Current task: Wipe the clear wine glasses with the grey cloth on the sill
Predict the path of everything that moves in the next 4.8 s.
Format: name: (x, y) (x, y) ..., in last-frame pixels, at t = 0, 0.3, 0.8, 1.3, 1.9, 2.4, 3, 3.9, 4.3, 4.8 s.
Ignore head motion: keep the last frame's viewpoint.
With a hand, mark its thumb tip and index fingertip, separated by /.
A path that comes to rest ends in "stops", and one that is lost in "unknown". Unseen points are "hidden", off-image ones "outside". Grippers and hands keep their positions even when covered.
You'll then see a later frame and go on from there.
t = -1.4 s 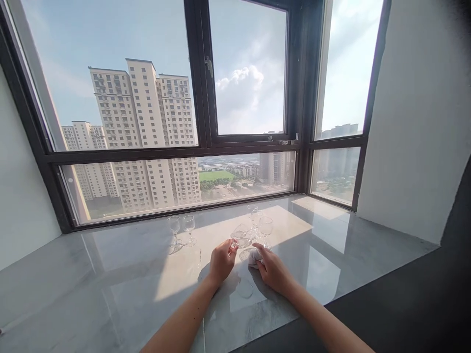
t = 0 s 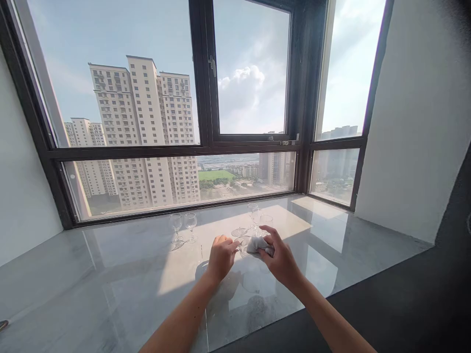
grey cloth: (258, 245) (266, 239) (255, 241) (269, 233) (268, 238) (266, 245) (292, 239) (289, 245) stops
clear wine glass: (245, 244) (250, 249) (243, 241) (252, 247) (252, 248) (252, 248) (275, 228) stops
left hand: (235, 248)/(240, 246) (244, 254)/(248, 251) (236, 246)/(237, 248) (246, 253)/(247, 250) (245, 254)/(247, 251) (243, 252)/(246, 253) (238, 238)/(237, 235) (213, 244)/(214, 241) (191, 242)/(188, 236) (194, 237)/(187, 230)
right hand: (261, 248)/(258, 229) (269, 240)/(267, 224) (259, 243)/(256, 226) (273, 235)/(272, 221) (270, 240)/(268, 225) (267, 248)/(264, 233) (293, 240)/(296, 233) (291, 247)/(288, 237) stops

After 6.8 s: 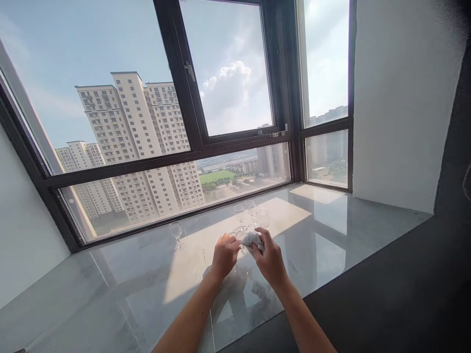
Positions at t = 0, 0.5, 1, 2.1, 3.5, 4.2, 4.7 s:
grey cloth: (252, 240) (271, 237) (265, 252) (252, 250) (269, 241) stops
clear wine glass: (247, 242) (251, 241) (251, 245) (229, 235) (246, 223) stops
clear wine glass: (176, 233) (176, 233) (176, 233) (176, 233) (176, 233) (177, 233) (196, 237)
left hand: (238, 246)/(241, 248) (240, 244)/(245, 240) (240, 247)/(246, 242) (241, 237)/(243, 239) (249, 235)/(247, 231) (192, 240)/(187, 234) unknown
right hand: (256, 243)/(253, 231) (272, 238)/(275, 227) (265, 253)/(262, 240) (249, 253)/(252, 241) (269, 236)/(278, 233) (267, 237)/(275, 235) (264, 237)/(271, 234)

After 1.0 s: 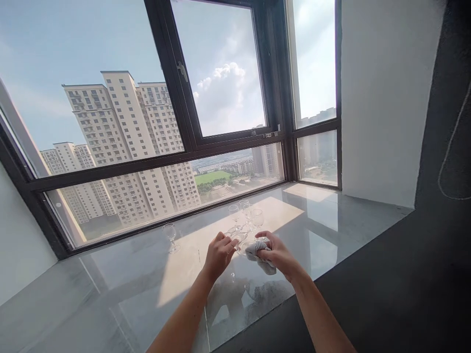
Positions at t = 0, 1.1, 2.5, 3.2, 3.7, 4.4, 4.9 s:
grey cloth: (259, 251) (247, 249) (262, 240) (261, 242) (260, 241) (228, 252) (243, 243)
clear wine glass: (245, 244) (223, 235) (240, 223) stops
clear wine glass: (170, 235) (170, 235) (170, 235) (171, 235) (190, 239) (220, 245) (230, 251)
left hand: (235, 246)/(240, 241) (236, 237)/(237, 239) (244, 235)/(242, 231) (187, 242)/(181, 236) unknown
right hand: (258, 251)/(255, 239) (244, 252)/(247, 240) (263, 234)/(271, 232) (261, 236)/(268, 233) (257, 236)/(265, 233) (230, 256)/(228, 244) (244, 242)/(247, 234)

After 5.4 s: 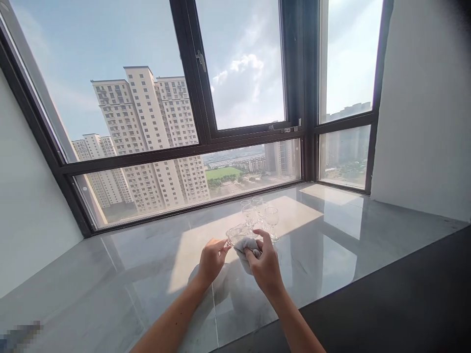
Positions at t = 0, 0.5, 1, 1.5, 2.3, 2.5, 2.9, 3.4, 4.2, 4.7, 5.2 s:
grey cloth: (247, 246) (269, 237) (248, 248) (260, 241) (260, 255) (264, 247) (246, 250) (241, 258) (305, 236) (312, 237) (308, 239)
clear wine glass: (236, 240) (247, 245) (242, 248) (249, 255) (246, 251) (249, 253) (215, 234) (215, 232) (239, 240) (259, 224) (255, 224)
left hand: (228, 247)/(230, 250) (235, 251)/(239, 251) (232, 252)/(232, 258) (242, 259)/(244, 256) (238, 257)/(242, 253) (242, 257)/(243, 259) (228, 240)/(229, 244) (229, 241)/(230, 244) (245, 251)/(245, 253) (259, 234)/(255, 242) (258, 236)/(252, 230)
right hand: (249, 247)/(252, 233) (268, 236)/(274, 226) (250, 247)/(251, 233) (261, 239)/(263, 228) (258, 251)/(258, 236) (263, 242)/(264, 231) (247, 247)/(252, 237) (239, 250)/(245, 240) (304, 230)/(316, 227) (310, 232)/(319, 230) (307, 233)/(317, 232)

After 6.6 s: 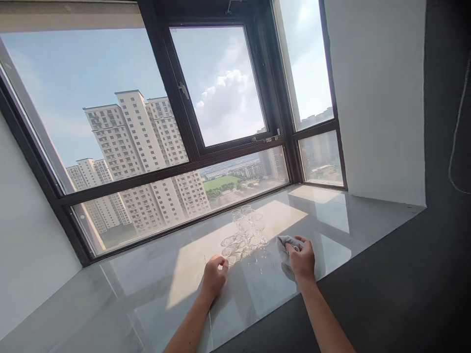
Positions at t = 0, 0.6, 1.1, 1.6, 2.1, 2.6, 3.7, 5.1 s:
clear wine glass: (245, 227) (245, 227) (245, 227) (245, 227) (245, 227) (245, 227) (245, 227) (171, 259)
clear wine glass: (242, 237) (242, 237) (242, 237) (243, 233) (243, 237) (244, 240) (164, 254) (164, 254)
left hand: (227, 260)/(228, 268) (219, 258)/(221, 268) (237, 264)/(241, 264) (256, 258)/(253, 245) (257, 260)/(253, 245) (257, 265)/(256, 252) (232, 265)/(233, 256) (184, 278)/(181, 270)

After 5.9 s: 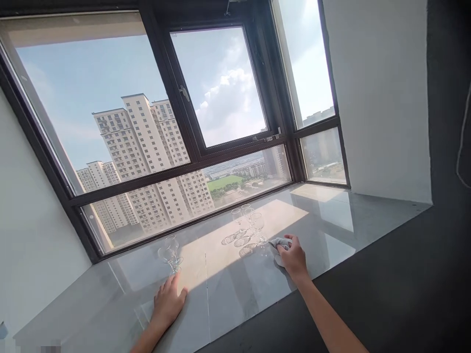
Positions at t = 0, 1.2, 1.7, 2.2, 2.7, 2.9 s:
clear wine glass: (258, 227) (255, 229) (236, 263) (177, 286) (163, 274) (163, 273)
left hand: (184, 285)/(182, 272) (269, 251)/(266, 241) (251, 315)/(249, 284) (192, 331)/(195, 305) (175, 308)/(174, 292) (175, 305)/(174, 289)

